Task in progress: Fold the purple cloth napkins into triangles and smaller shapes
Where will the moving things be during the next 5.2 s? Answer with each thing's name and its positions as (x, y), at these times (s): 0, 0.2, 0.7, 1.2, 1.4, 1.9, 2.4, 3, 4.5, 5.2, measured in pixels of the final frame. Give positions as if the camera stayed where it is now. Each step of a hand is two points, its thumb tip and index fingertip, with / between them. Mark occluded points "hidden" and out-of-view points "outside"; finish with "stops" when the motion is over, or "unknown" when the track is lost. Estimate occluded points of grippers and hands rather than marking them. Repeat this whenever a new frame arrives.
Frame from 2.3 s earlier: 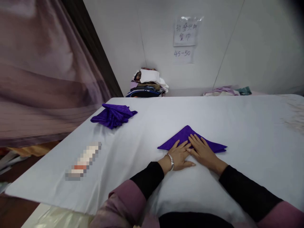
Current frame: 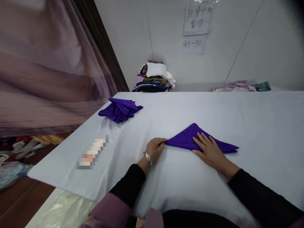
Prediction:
left hand: (162, 143)/(168, 141) (162, 144)/(168, 141) (163, 143)/(166, 140) (164, 143)/(168, 141) (164, 143)/(168, 142) (166, 141)/(167, 143) (165, 142)/(166, 143) (161, 143)/(163, 142) (187, 147)/(184, 133) (183, 144)/(187, 139)

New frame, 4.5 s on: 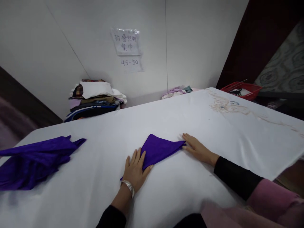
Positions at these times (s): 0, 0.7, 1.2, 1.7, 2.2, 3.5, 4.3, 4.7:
purple cloth napkin: (154, 149) (154, 150) (153, 150) (154, 151) (156, 150) (168, 170) (169, 157) (163, 152)
left hand: (151, 165)/(145, 151) (146, 165)/(150, 156) (149, 169)/(150, 157) (149, 166)/(149, 157) (164, 161)/(161, 150) (168, 159)/(170, 154) (148, 163)/(149, 159) (138, 145)/(138, 140)
right hand: (184, 148)/(181, 137) (183, 146)/(178, 144) (184, 150)/(179, 147) (183, 147)/(178, 147) (187, 146)/(185, 149) (177, 140)/(173, 138) (179, 132)/(180, 133) (179, 136)/(179, 134)

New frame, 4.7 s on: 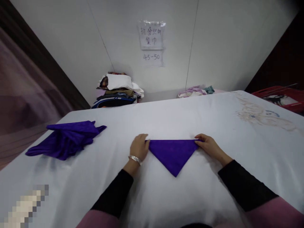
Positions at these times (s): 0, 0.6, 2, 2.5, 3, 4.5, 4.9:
left hand: (150, 141)/(151, 137) (167, 162)/(169, 163) (181, 152)/(182, 155) (185, 142)/(182, 141) (185, 141)/(183, 138) (184, 135)/(183, 141) (186, 136)/(185, 141)
right hand: (195, 141)/(195, 139) (202, 157)/(198, 152) (189, 166)/(182, 155) (188, 155)/(187, 139) (186, 138)/(184, 131) (185, 136)/(186, 137) (185, 136)/(182, 136)

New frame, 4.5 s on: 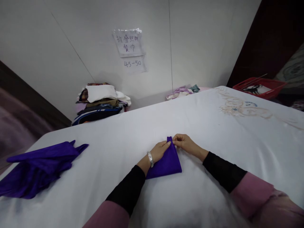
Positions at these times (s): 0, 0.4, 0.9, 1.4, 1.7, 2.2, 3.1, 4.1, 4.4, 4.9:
left hand: (172, 142)/(172, 148) (173, 143)/(174, 148) (174, 143)/(175, 148) (165, 155)/(164, 154) (157, 165)/(155, 155) (150, 174)/(147, 162) (147, 188)/(146, 178) (146, 180)/(147, 179) (146, 180)/(147, 176) (145, 177)/(147, 171)

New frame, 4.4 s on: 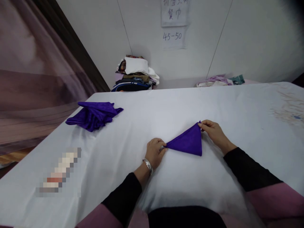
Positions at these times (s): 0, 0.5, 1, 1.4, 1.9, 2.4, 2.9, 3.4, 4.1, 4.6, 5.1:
left hand: (165, 149)/(167, 146) (165, 147)/(167, 143) (165, 144)/(167, 145) (165, 143)/(167, 145) (164, 144)/(167, 146) (177, 128)/(179, 130) (190, 124)/(191, 128) (191, 126)/(193, 125) (192, 127)/(194, 127) (192, 128)/(191, 129) unknown
right hand: (199, 124)/(199, 128) (199, 124)/(200, 128) (198, 124)/(199, 127) (203, 128)/(204, 131) (200, 125)/(200, 128) (198, 126)/(200, 130) (196, 126)/(199, 129) (197, 127)/(200, 129) (198, 127)/(200, 130) (195, 123)/(196, 125) (195, 123)/(195, 125)

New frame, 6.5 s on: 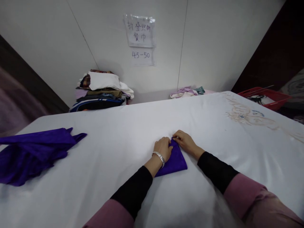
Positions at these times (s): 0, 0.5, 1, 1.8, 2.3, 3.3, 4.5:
purple cloth napkin: (173, 160) (173, 160) (171, 161) (173, 162) (176, 163) (178, 163) (176, 165)
left hand: (171, 147)/(171, 143) (172, 148)/(171, 147) (146, 168)/(145, 169) (156, 182)/(154, 181) (160, 189)/(162, 187) (163, 189)/(164, 178) (159, 190)/(163, 183)

